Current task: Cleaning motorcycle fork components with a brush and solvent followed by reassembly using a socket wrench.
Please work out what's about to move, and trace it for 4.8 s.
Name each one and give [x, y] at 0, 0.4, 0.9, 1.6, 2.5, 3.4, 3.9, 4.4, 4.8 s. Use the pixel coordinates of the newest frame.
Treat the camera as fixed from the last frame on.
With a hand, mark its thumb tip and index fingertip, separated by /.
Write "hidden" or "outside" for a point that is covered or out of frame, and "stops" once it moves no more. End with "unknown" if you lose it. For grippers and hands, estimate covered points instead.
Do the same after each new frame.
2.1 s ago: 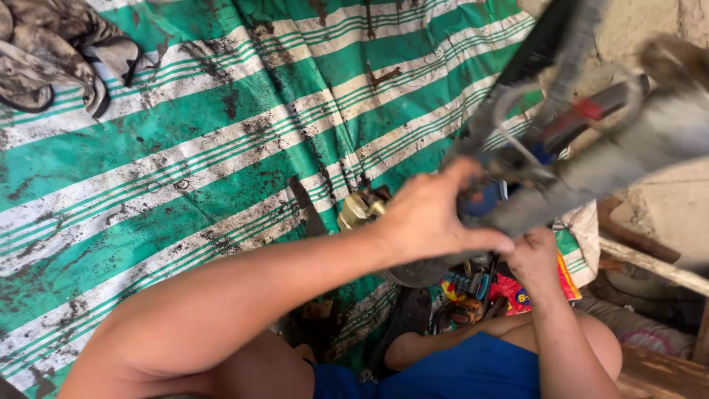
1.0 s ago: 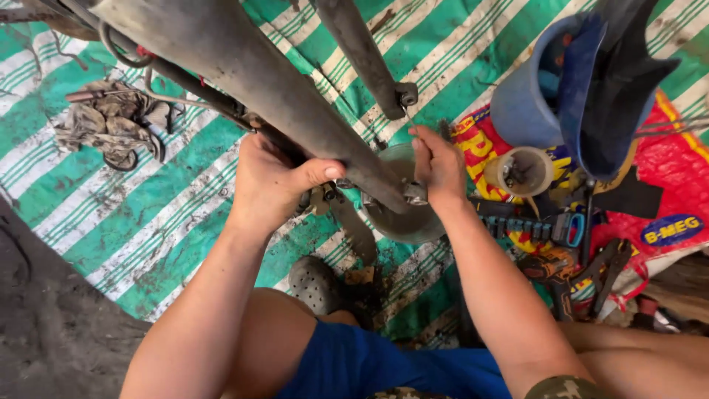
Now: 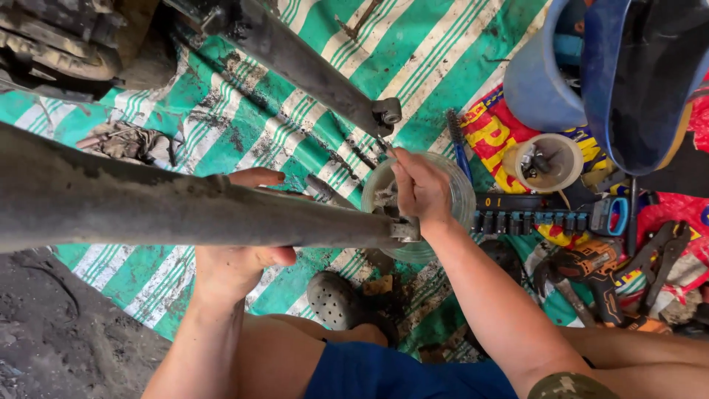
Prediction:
orange-handled screwdriver: [389, 152] [392, 148] [394, 148] [412, 136] [404, 147] [390, 130] [402, 134] [402, 119] [427, 135]
left hand: [285, 258]/[268, 173] [298, 273]/[282, 183] [300, 276]/[288, 192] [292, 257]/[273, 176] [287, 250]/[268, 174] [275, 244]/[264, 183] [275, 244]/[260, 168] [282, 220]/[258, 179] [203, 186]/[165, 162]
right hand: [394, 165]/[393, 146] [396, 161]/[393, 143] [396, 157]/[392, 144] [417, 153]/[405, 151] [415, 161]/[415, 169] [399, 135]/[394, 150] [407, 141]/[409, 150] [406, 131]/[416, 136] [443, 145]/[453, 147]

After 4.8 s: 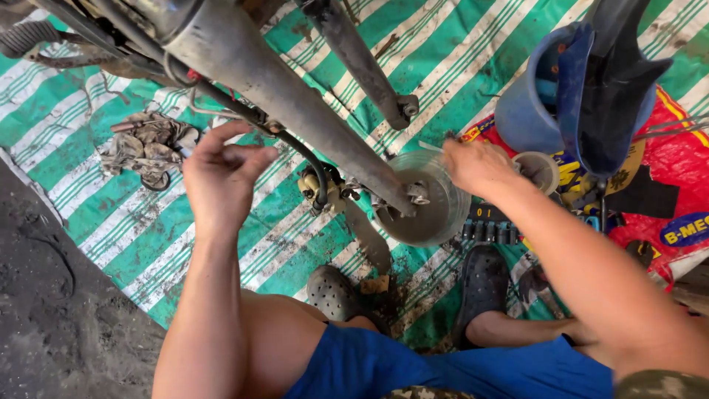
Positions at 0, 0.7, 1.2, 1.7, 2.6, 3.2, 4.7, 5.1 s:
orange-handled screwdriver: [436, 149] [499, 151] [481, 185] hidden hidden hidden hidden hidden
blue-handled brush: [452, 149] [452, 149] [452, 149] [452, 149] [452, 149] [452, 149] [459, 191] [463, 228]
large clear plastic solvent tub: [420, 199] [420, 199] [420, 199] [420, 199] [420, 199] [420, 199] [411, 220] [413, 230]
left hand: [271, 156]/[247, 135] [308, 227]/[329, 225] [277, 178]/[361, 197] [332, 200]/[347, 186] [353, 268]/[354, 244] [379, 294]/[389, 264] [409, 270]/[406, 276] [436, 283]/[436, 292]
right hand: [449, 156]/[458, 160] [521, 166]/[511, 154] [499, 195]/[488, 181] [433, 212]/[444, 214] [427, 201]/[425, 199] [403, 230]/[410, 231] [466, 204]/[474, 208] [459, 245]/[475, 247]

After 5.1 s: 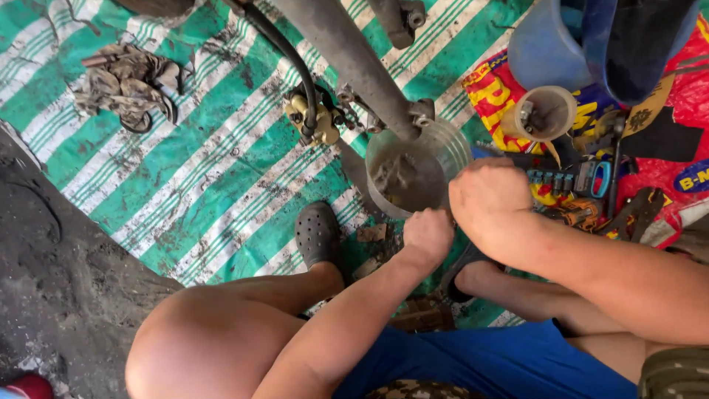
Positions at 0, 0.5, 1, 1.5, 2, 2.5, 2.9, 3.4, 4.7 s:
blue-handled brush: [483, 154] [417, 170] [447, 185] [429, 168] [436, 169] [436, 169] [440, 184] [434, 170] [396, 139]
large clear plastic solvent tub: [417, 170] [418, 176] [440, 189] stops
left hand: [440, 226]/[439, 235] [433, 229]/[431, 234] [351, 118]/[347, 120] [382, 21]/[361, 27] [388, 29]/[362, 36] [384, 27]/[357, 35] [377, 21]/[355, 41] [378, 24]/[347, 46] [383, 31]/[363, 35]
right hand: [472, 180]/[489, 181] [426, 172]/[432, 178] [469, 206]/[481, 200] [438, 183]/[439, 177] [445, 190]/[447, 188] [445, 186]/[446, 185] [454, 199]/[456, 204] [449, 178]/[455, 176] [415, 159]/[421, 162]

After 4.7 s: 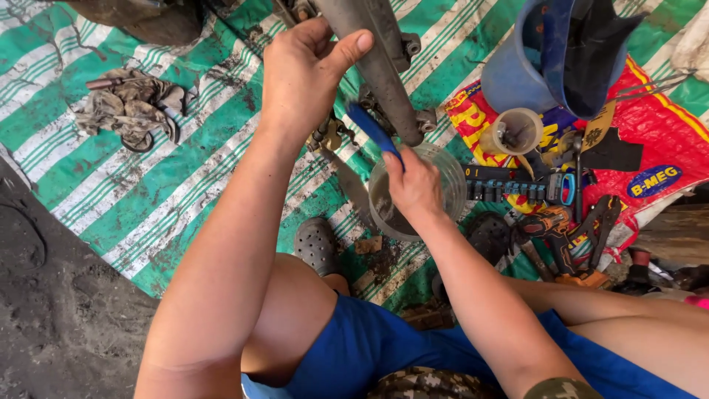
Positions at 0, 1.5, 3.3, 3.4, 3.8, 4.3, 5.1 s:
blue-handled brush: [376, 133] [361, 93] [431, 199] [435, 206] [404, 164] [384, 145] [404, 162]
left hand: [365, 41]/[350, 47] outside/[266, 10] unknown
right hand: [391, 160]/[396, 165] [386, 138]/[392, 145] [452, 229]/[455, 228] [456, 231]/[459, 229] [423, 196]/[428, 192] [402, 177]/[408, 178] [410, 183]/[413, 188]

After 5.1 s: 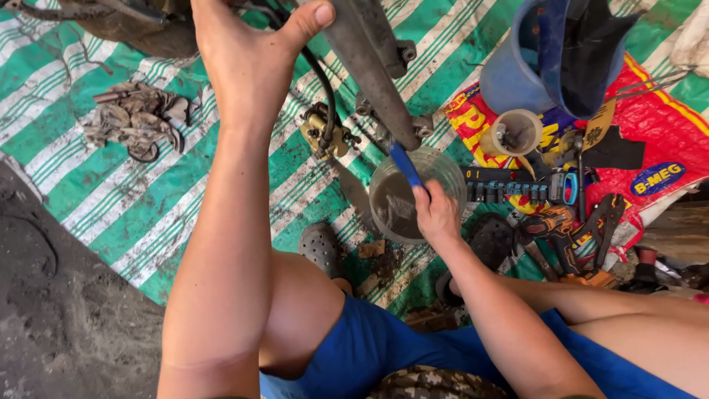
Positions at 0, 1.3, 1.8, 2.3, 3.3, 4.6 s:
blue-handled brush: [407, 167] [354, 114] [360, 127] [392, 147] [410, 185] [349, 118]
right hand: [414, 188]/[417, 193] [379, 150]/[387, 153] [386, 154]/[396, 159] [405, 165]/[413, 165] [432, 197]/[442, 201] [372, 152]/[379, 150]

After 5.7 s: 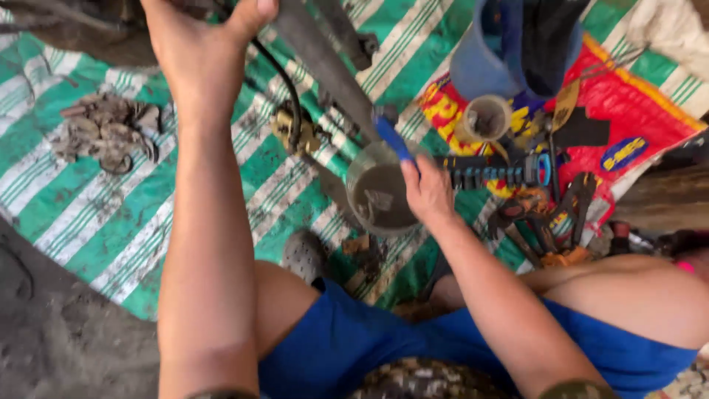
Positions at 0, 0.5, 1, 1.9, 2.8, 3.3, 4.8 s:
blue-handled brush: [393, 140] [395, 156] [389, 179] [429, 146] [426, 156] [400, 159] [405, 192]
left hand: [283, 16]/outside [275, 28]/outside [277, 24]/outside [264, 25]/outside [267, 26]/outside [264, 28]/outside [256, 43]/outside
right hand: [407, 171]/[412, 175] [407, 187]/[411, 197] [398, 190]/[403, 196] [437, 149]/[447, 149] [437, 159]/[448, 162] [418, 157]/[427, 162] [419, 192]/[420, 199]

